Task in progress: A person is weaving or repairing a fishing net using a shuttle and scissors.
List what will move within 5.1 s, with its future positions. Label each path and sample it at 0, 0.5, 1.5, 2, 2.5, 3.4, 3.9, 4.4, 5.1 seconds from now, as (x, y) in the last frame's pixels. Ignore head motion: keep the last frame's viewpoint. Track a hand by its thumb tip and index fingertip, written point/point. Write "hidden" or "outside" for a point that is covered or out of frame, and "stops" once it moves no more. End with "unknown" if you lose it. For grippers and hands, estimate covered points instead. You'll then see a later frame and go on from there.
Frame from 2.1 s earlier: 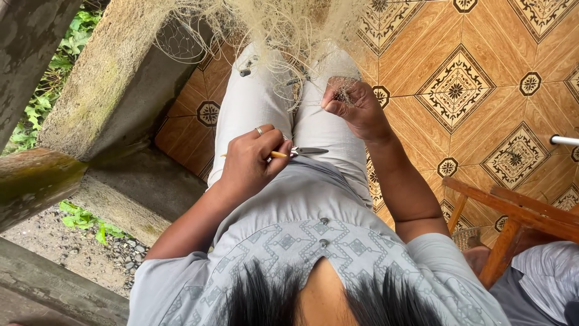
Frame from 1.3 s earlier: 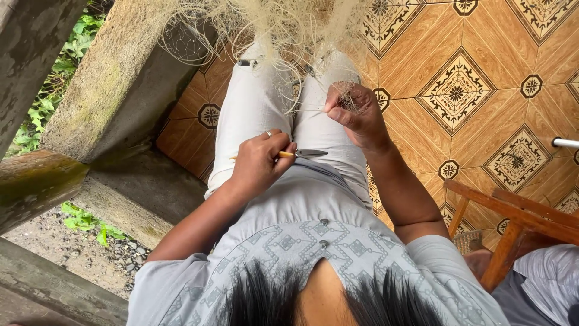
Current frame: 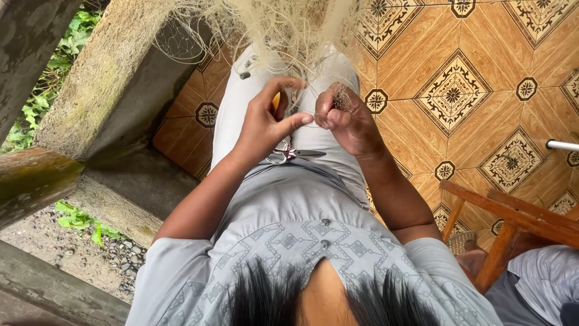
yellow netting shuttle: (273, 105) (253, 124) (249, 144) (249, 144) (250, 144) (262, 156) (255, 149) (267, 148) (269, 139)
left hand: (316, 119)/(301, 84) (287, 125)/(264, 109) (285, 136)/(268, 135) (282, 136)/(267, 136) (284, 136)/(268, 137) (290, 145)/(283, 154) (280, 132)/(272, 145) (291, 135)/(284, 146) (291, 125)/(286, 132)
right hand: (328, 114)/(323, 110) (331, 111)/(328, 105) (336, 117)/(332, 108) (335, 119)/(333, 110) (334, 120)/(334, 113) (320, 117)/(323, 113) (329, 121)/(332, 120) (333, 116)/(333, 109) (340, 115)/(337, 100)

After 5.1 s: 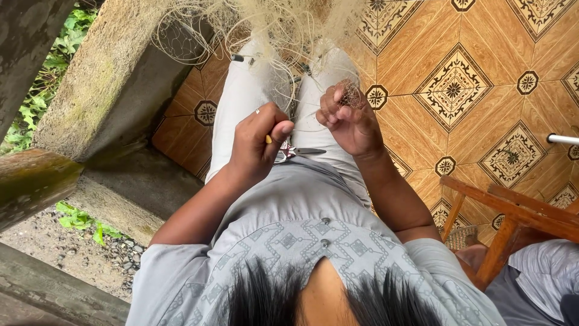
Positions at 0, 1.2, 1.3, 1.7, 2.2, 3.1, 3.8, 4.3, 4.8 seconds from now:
yellow netting shuttle: (268, 139) (284, 152) (281, 151) (270, 149) (257, 125) (295, 135) (293, 121) (292, 118) (263, 169)
cream nylon fishing net: (274, 29) outside outside outside outside (275, 9) (281, 12) (278, 14) (273, 17)
left hand: (290, 124)/(285, 131) (312, 130)/(318, 130) (307, 127)/(315, 127) (300, 120)/(308, 119) (285, 97)/(303, 100) (323, 118)/(335, 122) (295, 79)/(320, 87) (295, 78)/(320, 87) (285, 161)/(295, 134)
right hand: (339, 113)/(337, 97) (339, 125)/(376, 97) (348, 116)/(380, 102) (339, 117)/(334, 130) (355, 108)/(345, 116) (356, 111)/(348, 108) (337, 121)/(348, 104) (357, 100)/(354, 100) (358, 108)/(360, 106)

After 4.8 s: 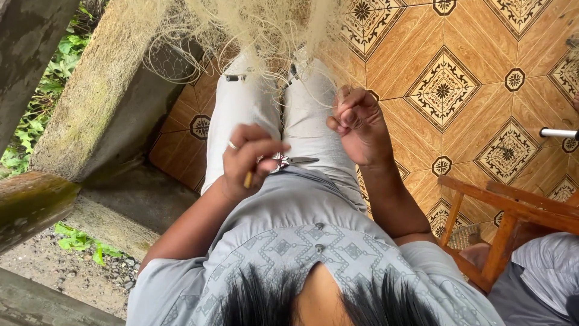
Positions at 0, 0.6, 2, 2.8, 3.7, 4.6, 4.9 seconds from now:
yellow netting shuttle: (250, 175) (264, 123) stops
small metal scissors: (287, 161) (297, 163) (304, 161) (309, 156) (312, 147) stops
left hand: (274, 167)/(283, 141) (306, 160)/(306, 159) (301, 176)/(298, 159) (303, 171)/(299, 157) (303, 161)/(303, 147) stops
right hand: (343, 113)/(345, 111) (314, 124)/(316, 121) (337, 114)/(335, 113) (347, 113)/(344, 111) (347, 117)/(344, 115) stops

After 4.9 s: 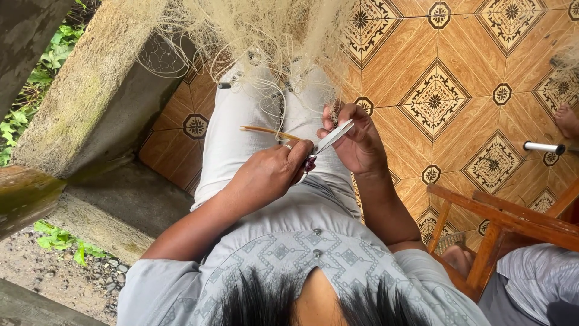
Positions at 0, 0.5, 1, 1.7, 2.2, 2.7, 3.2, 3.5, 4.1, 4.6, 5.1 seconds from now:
yellow netting shuttle: (275, 133) (275, 133) (275, 133) (280, 140) (258, 120) (294, 98) (251, 102) (264, 111) (302, 150) (275, 165) (233, 136)
small metal scissors: (313, 157) (312, 157) (293, 170) stops
cream nylon fishing net: (262, 33) (262, 32) (259, 38) (261, 29) (262, 24) (260, 27) (253, 31) (261, 33) (262, 21) (257, 28) (256, 39)
left hand: (305, 164)/(306, 151) (303, 165)/(305, 153) (280, 177)/(284, 169) (277, 141)/(286, 143) (286, 143)/(265, 131) (303, 113)/(308, 107) (261, 101)/(275, 101) (265, 117)/(286, 95) (308, 164)/(332, 145) (287, 170)/(311, 146) (248, 128)/(269, 99)
right hand: (346, 128)/(344, 125) (346, 128)/(344, 127) (350, 125)/(347, 123) (377, 112)/(363, 102) (363, 112)/(360, 101) (337, 114)/(308, 111) (381, 94)/(369, 94) (373, 96)/(365, 83) (324, 112)/(346, 87) (332, 126)/(296, 130) (378, 137)/(362, 97)

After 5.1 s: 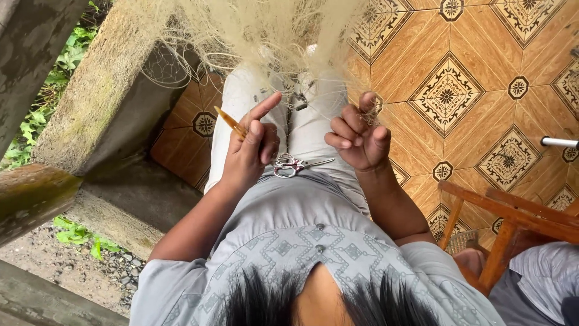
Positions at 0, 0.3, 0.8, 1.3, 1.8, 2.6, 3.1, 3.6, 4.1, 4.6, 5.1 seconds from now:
yellow netting shuttle: (240, 130) (257, 131) (236, 153) (200, 168) (263, 136) (258, 109) (249, 102) (251, 99) (249, 118) (230, 124) (303, 142)
cream nylon fishing net: (262, 34) (269, 32) (276, 20) (278, 25) (262, 45) (261, 38) (268, 32) (265, 34) (262, 36) (266, 31) (272, 28)
left hand: (255, 123)/(276, 94) (286, 134)/(285, 99) (266, 141)/(266, 151) (228, 168)/(250, 178) (297, 131)/(291, 117) (277, 108)/(289, 115) (267, 97)/(277, 104) (269, 95)/(278, 103) (271, 121)/(268, 109) (245, 138)/(232, 117) (293, 151)/(301, 138)
right hand: (386, 131)/(370, 91) (390, 135)/(382, 84) (380, 129)/(385, 75) (366, 118)/(365, 85) (366, 109)/(341, 119) (360, 103)/(345, 119) (355, 104)/(341, 118) (354, 107)/(338, 120) (358, 107)/(343, 117) (361, 105)/(346, 116) (361, 113)/(341, 121)

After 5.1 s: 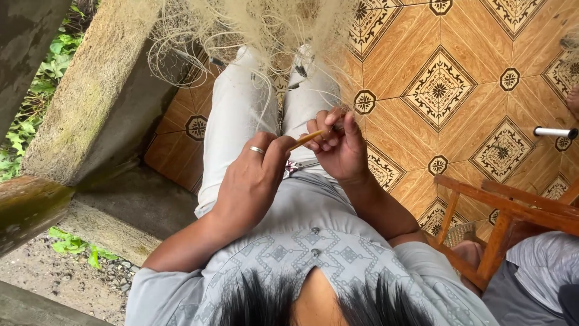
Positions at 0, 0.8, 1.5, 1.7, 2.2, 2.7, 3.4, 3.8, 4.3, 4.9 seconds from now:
yellow netting shuttle: (293, 146) (299, 142) (304, 139) (304, 139) (306, 139) (312, 143) (320, 142) (328, 154) (347, 216) (294, 167)
cream nylon fishing net: (258, 32) (248, 37) (252, 33) (252, 33) (251, 24) (240, 17) (234, 20) (242, 32) (250, 42) (255, 44)
left hand: (284, 156)/(291, 142) (288, 149)/(294, 139) (292, 148)/(294, 141) (291, 147)/(295, 141) (293, 146)/(296, 141) (298, 151)/(307, 147) (316, 143)/(324, 130) (321, 155)/(337, 145) (357, 235)/(369, 233) (310, 172)/(299, 154)
right hand: (352, 114)/(331, 123) (350, 114)/(329, 127) (347, 113)/(330, 127) (348, 111)/(331, 125) (349, 107)/(334, 122) (334, 115)/(321, 132) (321, 125)/(309, 136) (322, 128)/(307, 141) (346, 116)/(326, 125) (355, 115)/(334, 123)

